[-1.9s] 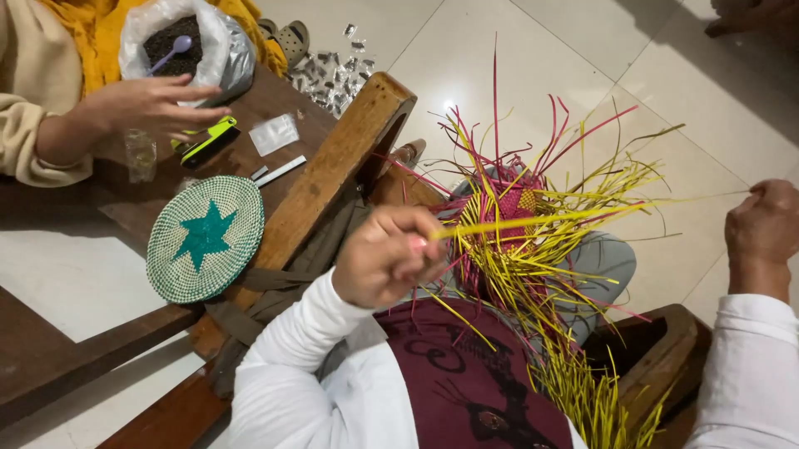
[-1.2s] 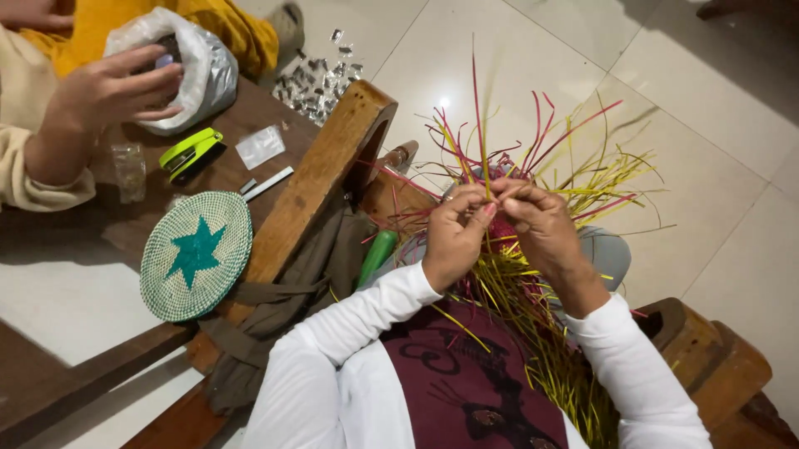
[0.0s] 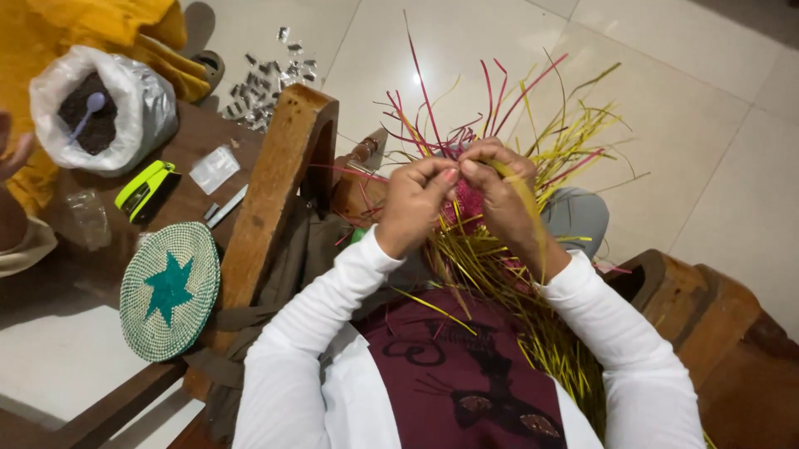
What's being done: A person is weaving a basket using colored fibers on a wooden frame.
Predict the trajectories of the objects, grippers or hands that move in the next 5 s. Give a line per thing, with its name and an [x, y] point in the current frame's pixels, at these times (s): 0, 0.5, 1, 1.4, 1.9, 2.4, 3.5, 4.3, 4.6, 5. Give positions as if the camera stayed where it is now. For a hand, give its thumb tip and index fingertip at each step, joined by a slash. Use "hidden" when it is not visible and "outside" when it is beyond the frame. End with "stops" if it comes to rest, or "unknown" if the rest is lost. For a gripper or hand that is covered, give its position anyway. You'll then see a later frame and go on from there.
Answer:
yellow fiber strand: [518, 187] [443, 180] [439, 171] hidden hidden hidden hidden hidden hidden hidden
left hand: [453, 170]/[463, 168] [426, 187]/[422, 187] [440, 185]/[436, 186] [438, 188]/[434, 194] [439, 191]/[433, 191] [435, 183]/[433, 191] [429, 182]/[430, 185] [456, 186]/[444, 198] [452, 187]/[444, 191] [444, 176]/[442, 175]
right hand: [460, 167]/[459, 162] [444, 198]/[445, 194] [440, 201]/[440, 205] [442, 199]/[440, 199] [449, 176]/[452, 174] [436, 215]/[433, 214] [462, 230]/[453, 227] [475, 180]/[484, 169] [453, 201]/[452, 193] [454, 200]/[452, 194]

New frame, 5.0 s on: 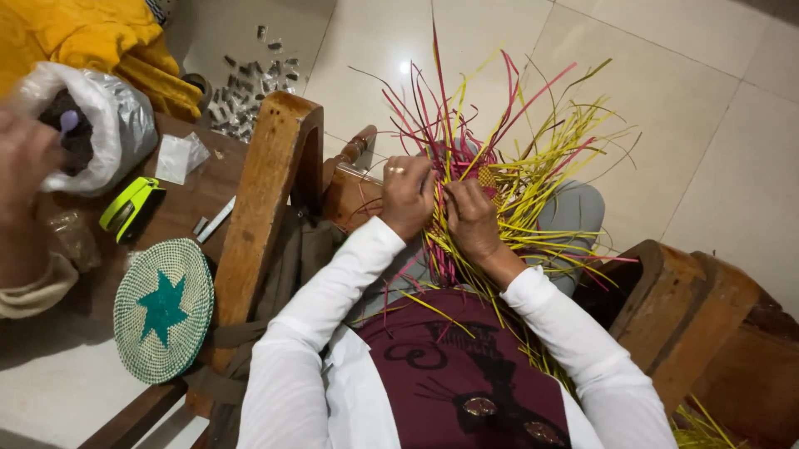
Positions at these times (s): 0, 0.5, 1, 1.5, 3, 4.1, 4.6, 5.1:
left hand: [436, 169]/[434, 168] [420, 179]/[423, 174] [435, 182]/[436, 181] [436, 185]/[438, 182] [434, 184]/[439, 185] [432, 186]/[429, 192] [436, 187]/[430, 197] [419, 150]/[413, 151]
right hand: [447, 194]/[445, 188] [449, 195]/[447, 189] [448, 193]/[448, 190] [450, 191]/[450, 187] [457, 199]/[449, 197] [446, 207]/[444, 205] [431, 215]/[434, 201] [428, 211]/[436, 199]

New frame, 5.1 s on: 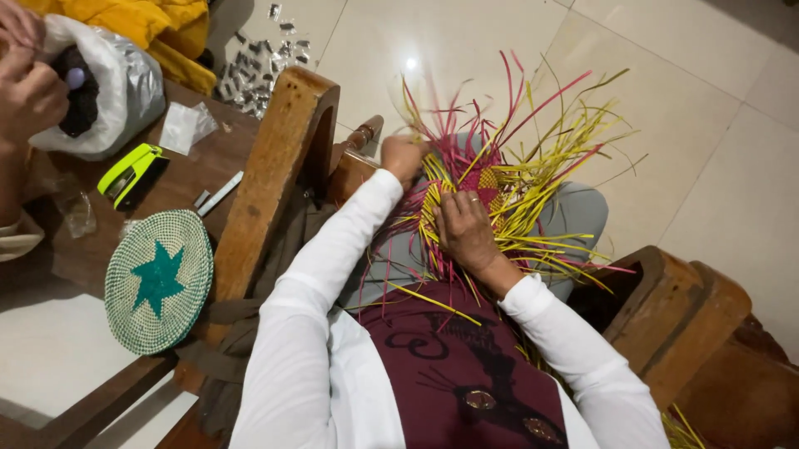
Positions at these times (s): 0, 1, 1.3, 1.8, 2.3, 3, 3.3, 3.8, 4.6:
pink and yellow unfinished basket: [466, 191] [460, 194] [459, 195] [459, 195] [462, 196] [461, 197] [461, 194] [462, 197] [462, 207]
left hand: [427, 146]/[422, 147] [430, 187]/[434, 192] [428, 188]/[432, 192] [429, 190]/[433, 192] [429, 199]/[432, 196] [427, 193]/[432, 188] [431, 188]/[434, 190] [430, 182]/[432, 188] [437, 202]/[431, 207]
right hand: [435, 207]/[444, 196] [441, 195]/[438, 191] [441, 200]/[435, 187] [442, 203]/[436, 184] [434, 194]/[432, 187] [435, 191]/[439, 182] [440, 197]/[431, 201] [445, 190]/[444, 188] [436, 176]/[424, 170]

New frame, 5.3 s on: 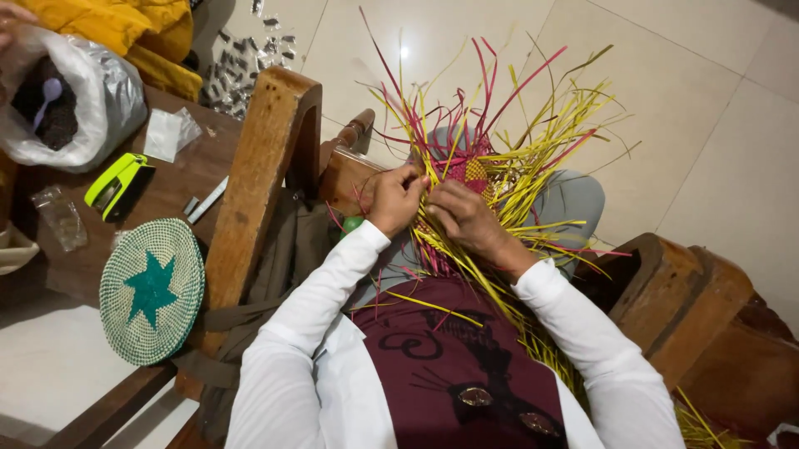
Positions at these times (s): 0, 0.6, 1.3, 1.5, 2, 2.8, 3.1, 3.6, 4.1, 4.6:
pink and yellow unfinished basket: [459, 185] [455, 184] [451, 178] [448, 177] [450, 184] [471, 172] stops
left hand: [426, 180]/[425, 182] [419, 167]/[418, 178] [432, 174]/[414, 182] [430, 173]/[426, 177] [436, 175]/[427, 176] [451, 174]/[446, 174] [455, 165]/[446, 166] stops
right hand: [429, 207]/[426, 203] [424, 214]/[424, 215] [423, 210]/[419, 210] [421, 210]/[415, 213] [472, 259]/[473, 257] [686, 319]/[688, 304] [650, 332]/[650, 328] [598, 332]/[610, 349] [618, 320]/[615, 321] [608, 332]/[607, 343]

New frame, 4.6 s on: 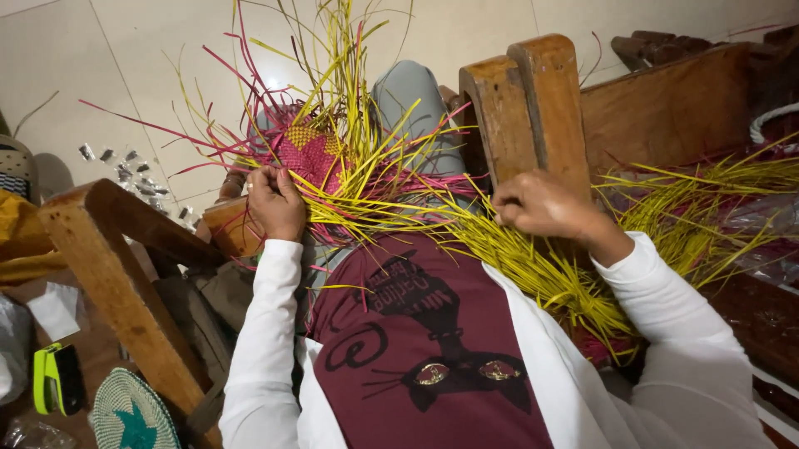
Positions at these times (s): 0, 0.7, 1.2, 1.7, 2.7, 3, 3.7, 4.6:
yellow fiber strand: [497, 215] [391, 183] [404, 196] [319, 150] [354, 160] [346, 148] [196, 59] [383, 106]
left hand: [282, 170]/[280, 175] [392, 198]/[396, 181] [369, 221]/[378, 224] [225, 237]/[230, 247] [302, 273]/[308, 283] [224, 308]/[226, 319] [299, 187]/[306, 184] [312, 225]/[310, 212]
right hand: [499, 213]/[508, 221] [407, 186]/[392, 185] [422, 139]/[424, 139] outside [400, 19]/[383, 30] outside [320, 107]/[322, 94] [325, 10]/[328, 6]

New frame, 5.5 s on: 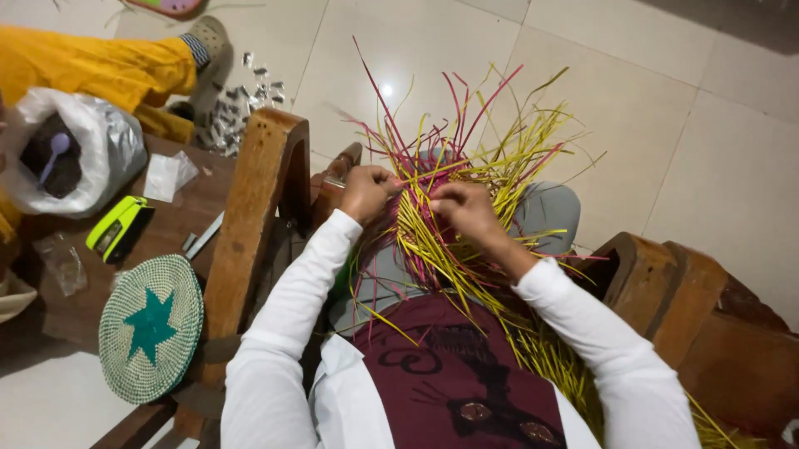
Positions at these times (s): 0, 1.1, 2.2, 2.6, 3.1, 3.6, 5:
pink and yellow unfinished basket: [434, 202] [442, 212] [445, 208] [441, 206] [455, 210] stops
left hand: [403, 184]/[397, 186] [414, 198]/[409, 201] [410, 205]/[406, 207] [418, 192]/[410, 195] [426, 191]/[416, 204] [426, 192]/[420, 195] [421, 196]/[421, 196]
right hand: [429, 210]/[431, 201] [429, 167]/[422, 179] [405, 219]/[396, 213] [430, 221]/[425, 221] [629, 155]/[637, 118] [432, 206]/[426, 201] [433, 209]/[429, 202]

